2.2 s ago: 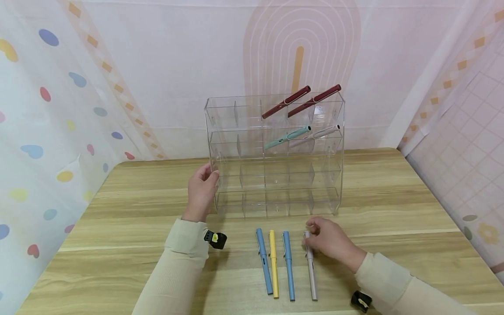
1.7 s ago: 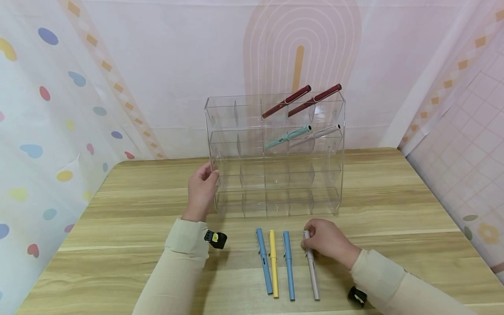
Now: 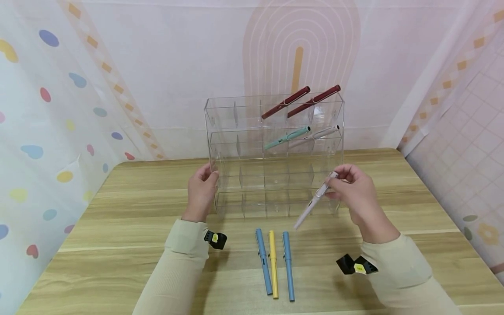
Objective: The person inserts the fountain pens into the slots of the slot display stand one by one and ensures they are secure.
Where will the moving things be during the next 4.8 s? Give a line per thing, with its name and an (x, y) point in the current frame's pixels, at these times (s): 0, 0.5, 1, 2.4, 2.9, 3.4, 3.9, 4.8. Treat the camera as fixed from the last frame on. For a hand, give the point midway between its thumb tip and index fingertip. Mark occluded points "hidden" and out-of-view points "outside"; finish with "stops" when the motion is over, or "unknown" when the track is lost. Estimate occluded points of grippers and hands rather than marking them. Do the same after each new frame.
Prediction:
light gray fountain pen: (315, 200) (316, 171) (310, 161) (288, 170) stops
right hand: (316, 176) (327, 157) (320, 154) (291, 164) (290, 165) (298, 181) (284, 217) (270, 234)

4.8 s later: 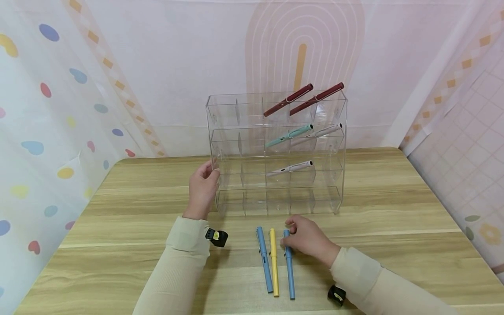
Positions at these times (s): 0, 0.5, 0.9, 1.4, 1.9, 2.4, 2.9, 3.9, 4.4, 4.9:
blue fountain pen: (289, 263) (289, 264) (296, 263) (296, 253) (300, 236) (315, 208) (332, 178) (333, 160) (319, 165) (315, 168)
right hand: (271, 233) (270, 239) (272, 237) (276, 222) (287, 204) (312, 181) (338, 160) (341, 152) (326, 158) (320, 161)

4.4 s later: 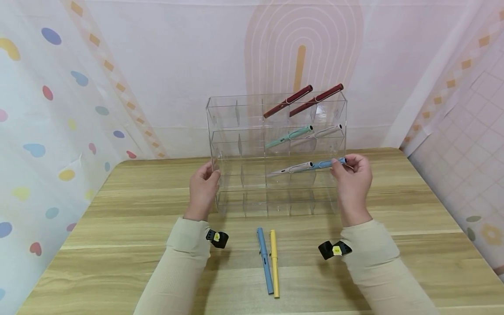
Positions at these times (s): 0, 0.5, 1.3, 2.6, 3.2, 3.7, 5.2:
yellow fountain pen: (275, 263) (275, 263) (275, 263) (275, 263) (275, 263) (274, 263) (282, 248)
right hand: (326, 159) (320, 162) (326, 166) (271, 220) (260, 232) (257, 235) (265, 219)

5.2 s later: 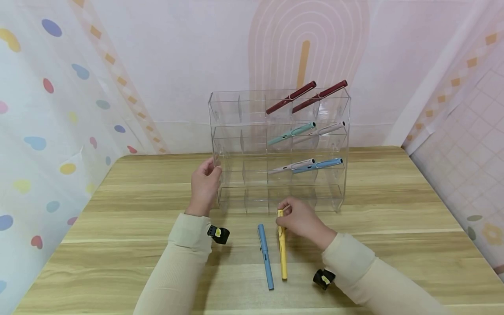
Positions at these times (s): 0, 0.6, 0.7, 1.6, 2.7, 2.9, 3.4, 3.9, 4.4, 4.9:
yellow fountain pen: (283, 245) (289, 222) (291, 217) (304, 189) (294, 192) (291, 194) stops
right hand: (267, 216) (283, 195) (287, 192) (310, 178) (297, 187) (294, 189) (293, 190) (292, 193) (295, 194) (292, 208)

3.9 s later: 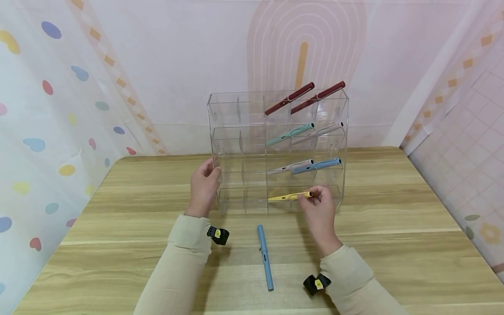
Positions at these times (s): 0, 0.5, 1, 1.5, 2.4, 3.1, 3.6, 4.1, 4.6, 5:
blue fountain pen: (265, 257) (265, 257) (265, 257) (265, 257) (265, 257) (266, 257) (269, 257) (270, 257) (273, 250) (281, 237)
right hand: (291, 193) (294, 194) (291, 209) (272, 220) (251, 228) (243, 233) (245, 234) (246, 230) (253, 219) (269, 206)

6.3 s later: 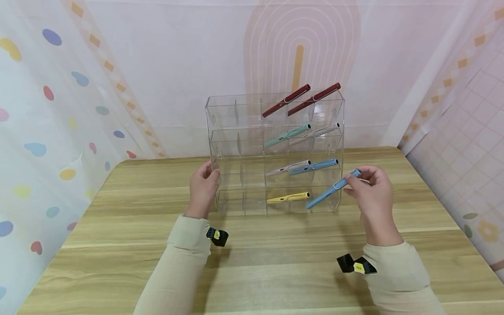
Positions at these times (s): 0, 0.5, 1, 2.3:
blue fountain pen: (333, 190) (334, 185) (325, 188) (313, 197)
right hand: (338, 173) (339, 175) (329, 182) (315, 192)

